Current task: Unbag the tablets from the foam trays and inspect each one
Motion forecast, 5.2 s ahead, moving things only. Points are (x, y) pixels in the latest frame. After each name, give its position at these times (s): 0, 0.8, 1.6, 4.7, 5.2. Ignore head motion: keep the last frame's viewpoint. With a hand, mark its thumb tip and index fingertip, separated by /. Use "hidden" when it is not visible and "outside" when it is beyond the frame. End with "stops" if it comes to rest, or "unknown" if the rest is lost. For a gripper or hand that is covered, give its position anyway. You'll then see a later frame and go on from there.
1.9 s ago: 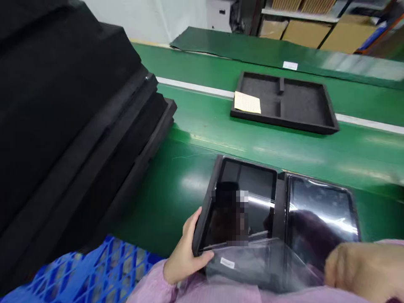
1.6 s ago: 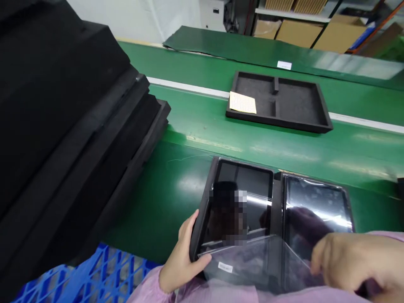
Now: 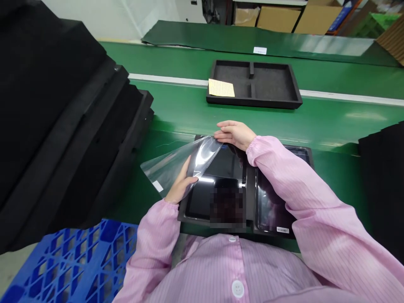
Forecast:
black tablet: (215, 184) (215, 184) (217, 181) hidden (194, 151)
clear plastic bag with label: (183, 166) (217, 179) (216, 181) hidden (176, 148)
yellow sticker sheet: (221, 88) (221, 88) (221, 88) (214, 97) (217, 84)
left hand: (194, 175)/(190, 154) (197, 177)/(192, 164) (204, 169)/(193, 160) unknown
right hand: (221, 130)/(217, 126) (247, 165)/(240, 158) (244, 174)/(248, 151) (210, 90)/(211, 86) (214, 74)/(216, 73)

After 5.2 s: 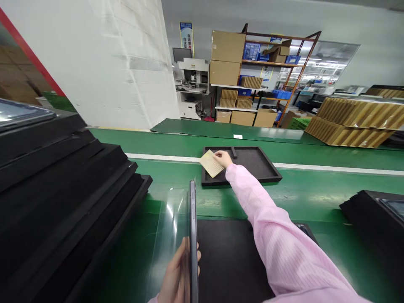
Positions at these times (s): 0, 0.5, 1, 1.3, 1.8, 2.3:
yellow sticker sheet: (211, 163) (220, 171) (214, 180) (213, 166) (220, 176) (216, 182)
left hand: (188, 238)/(192, 241) (190, 239)/(186, 234) stops
right hand: (209, 158)/(211, 155) (216, 165)/(217, 164) (216, 186)/(215, 179) (215, 165)/(215, 162) (221, 163)/(221, 162) (210, 165)/(210, 164)

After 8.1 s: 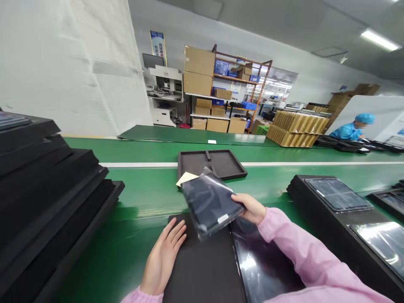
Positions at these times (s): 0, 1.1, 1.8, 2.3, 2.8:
black tablet: (262, 261) (262, 261) (262, 261) (262, 261) (263, 243)
left hand: (167, 225)/(175, 219) (164, 229)/(172, 223) (180, 229)/(183, 226) (246, 277)/(234, 255) unknown

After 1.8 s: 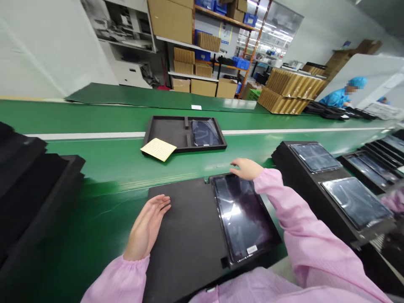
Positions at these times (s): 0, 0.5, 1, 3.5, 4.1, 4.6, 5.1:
black tablet: (241, 215) (241, 215) (244, 207) (244, 220) (256, 186) (255, 201) (262, 204)
left hand: (156, 202)/(163, 198) (227, 233)/(217, 216) unknown
right hand: (228, 170)/(229, 167) (259, 217)/(254, 203) (267, 223)/(261, 197) (248, 176)/(229, 143) (289, 197)/(289, 171) (282, 237)/(268, 197) (281, 220)/(278, 191)

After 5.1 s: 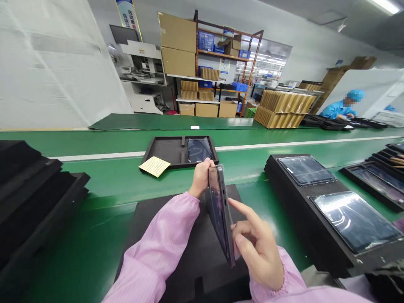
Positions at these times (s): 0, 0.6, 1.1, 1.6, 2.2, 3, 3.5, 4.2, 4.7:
black tablet: (221, 215) (222, 215) (203, 212) (203, 212) (211, 209) (209, 220) (199, 209) (192, 195) (190, 194)
left hand: (212, 150)/(211, 175) (204, 163)/(207, 174) (177, 137)/(192, 162) (178, 137)/(194, 164) (184, 156)/(200, 159) (197, 153)/(198, 162) (185, 164)/(188, 173) (181, 152)/(196, 149) (170, 153)/(194, 153)
right hand: (237, 231)/(226, 201) (230, 229)/(222, 200) (214, 266)/(206, 225) (221, 249)/(209, 231) (214, 240)/(209, 210) (215, 223)/(202, 204) (198, 232)/(196, 205) (205, 229)/(197, 217) (211, 225)/(204, 235)

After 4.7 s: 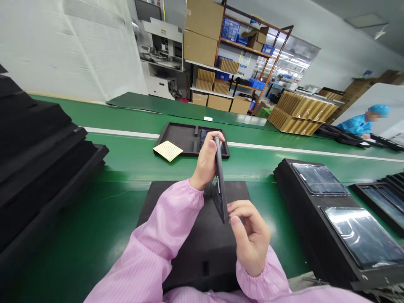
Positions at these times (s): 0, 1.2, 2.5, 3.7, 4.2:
black tablet: (220, 182) (239, 195) (234, 205) (224, 198) (224, 197)
left hand: (212, 138)/(224, 143) (250, 155)/(256, 156) (219, 144)/(222, 159) (219, 136)/(220, 155) (224, 138)/(226, 155)
right hand: (233, 214)/(229, 223) (255, 215)/(252, 203) (238, 237)/(241, 210) (226, 235)/(240, 245) (238, 235)/(239, 238)

